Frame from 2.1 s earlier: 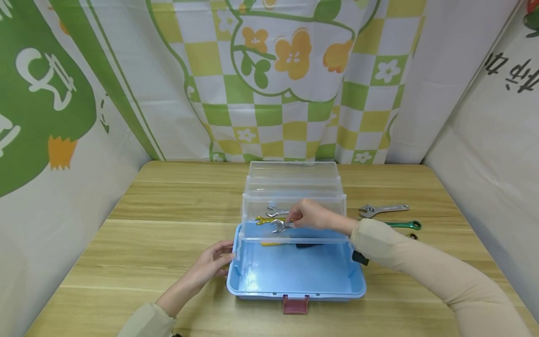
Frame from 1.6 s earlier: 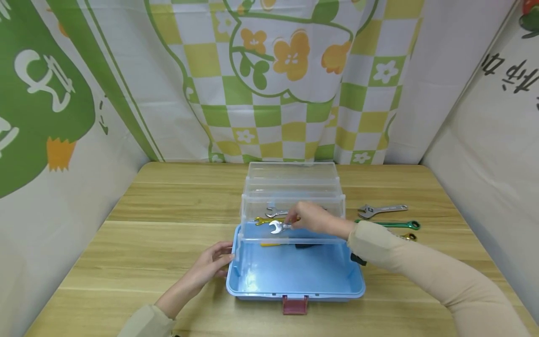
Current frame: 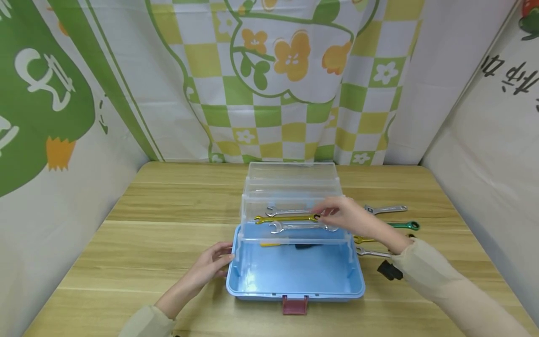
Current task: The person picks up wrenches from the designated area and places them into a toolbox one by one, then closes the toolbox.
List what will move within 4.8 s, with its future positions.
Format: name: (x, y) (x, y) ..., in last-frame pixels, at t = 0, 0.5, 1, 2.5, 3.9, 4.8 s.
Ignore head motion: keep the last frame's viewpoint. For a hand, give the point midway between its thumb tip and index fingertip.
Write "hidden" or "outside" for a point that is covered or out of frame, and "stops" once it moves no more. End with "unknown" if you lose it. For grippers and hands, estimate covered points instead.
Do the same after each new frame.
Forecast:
right hand: (308, 215) (332, 221) (352, 231) (362, 252) stops

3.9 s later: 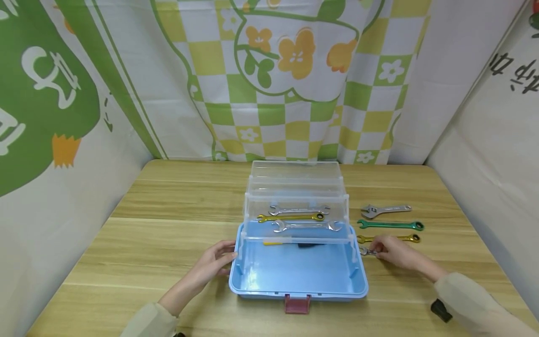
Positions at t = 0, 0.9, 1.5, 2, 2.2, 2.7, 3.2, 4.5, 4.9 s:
small silver wrench: (383, 253) (384, 253) (385, 245) (388, 239) (388, 236) (384, 227) (377, 222) (325, 220) (311, 221)
right hand: (363, 251) (364, 249) (368, 242) (370, 235) (371, 231) (368, 224) (356, 220) (307, 216) (293, 216)

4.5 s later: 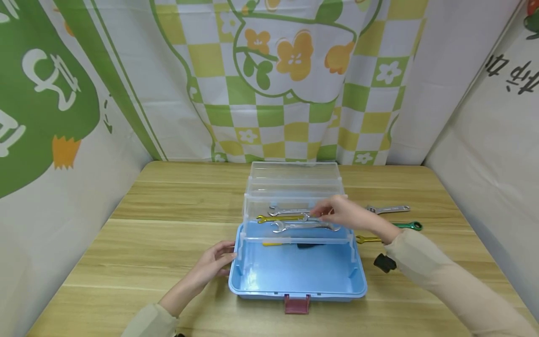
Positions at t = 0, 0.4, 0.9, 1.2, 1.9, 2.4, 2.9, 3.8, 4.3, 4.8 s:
small silver wrench: (323, 220) (310, 221) (297, 225) (293, 229) (288, 233) stops
right hand: (306, 216) (292, 216) (279, 223) (276, 224) (271, 230) (269, 231) (271, 232) (280, 229) (294, 230) (314, 227)

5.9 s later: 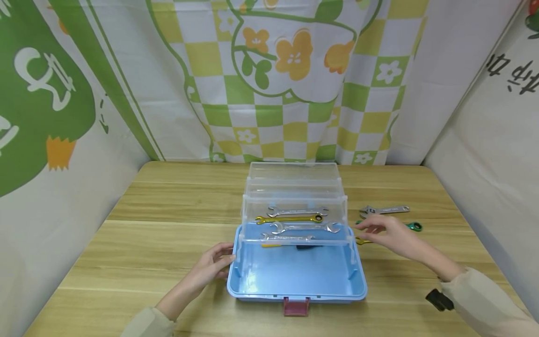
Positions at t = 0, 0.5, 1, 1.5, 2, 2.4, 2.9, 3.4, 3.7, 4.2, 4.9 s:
gold ratchet wrench: (365, 241) (365, 241) (365, 241) (385, 240) (385, 240) (385, 240) (384, 240) (384, 241) (384, 242) (384, 244) (385, 232)
right hand: (349, 230) (356, 232) (359, 235) (360, 236) (359, 237) (359, 238) (360, 238) (361, 239) (361, 240) (363, 241) (364, 232)

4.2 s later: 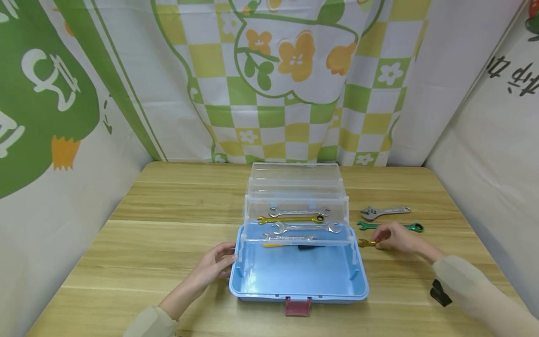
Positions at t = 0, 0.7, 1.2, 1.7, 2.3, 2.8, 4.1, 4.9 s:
gold ratchet wrench: (386, 242) (386, 231) (389, 218) (388, 203) (374, 187) (355, 181) (309, 184) (300, 191)
right hand: (364, 242) (365, 232) (368, 219) (368, 203) (354, 187) (333, 181) (288, 183) (279, 188)

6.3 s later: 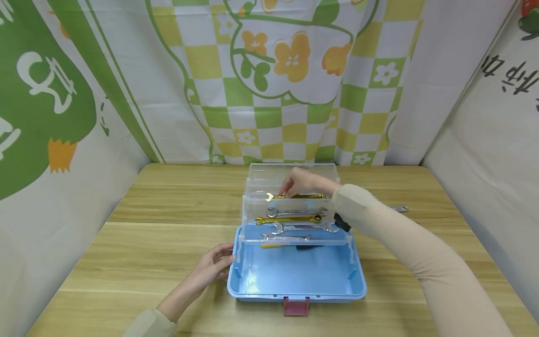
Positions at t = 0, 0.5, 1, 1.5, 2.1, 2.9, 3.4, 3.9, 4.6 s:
right hand: (277, 196) (277, 190) (288, 184) (308, 188) (336, 191) (359, 208) (364, 216) (366, 221) (364, 223)

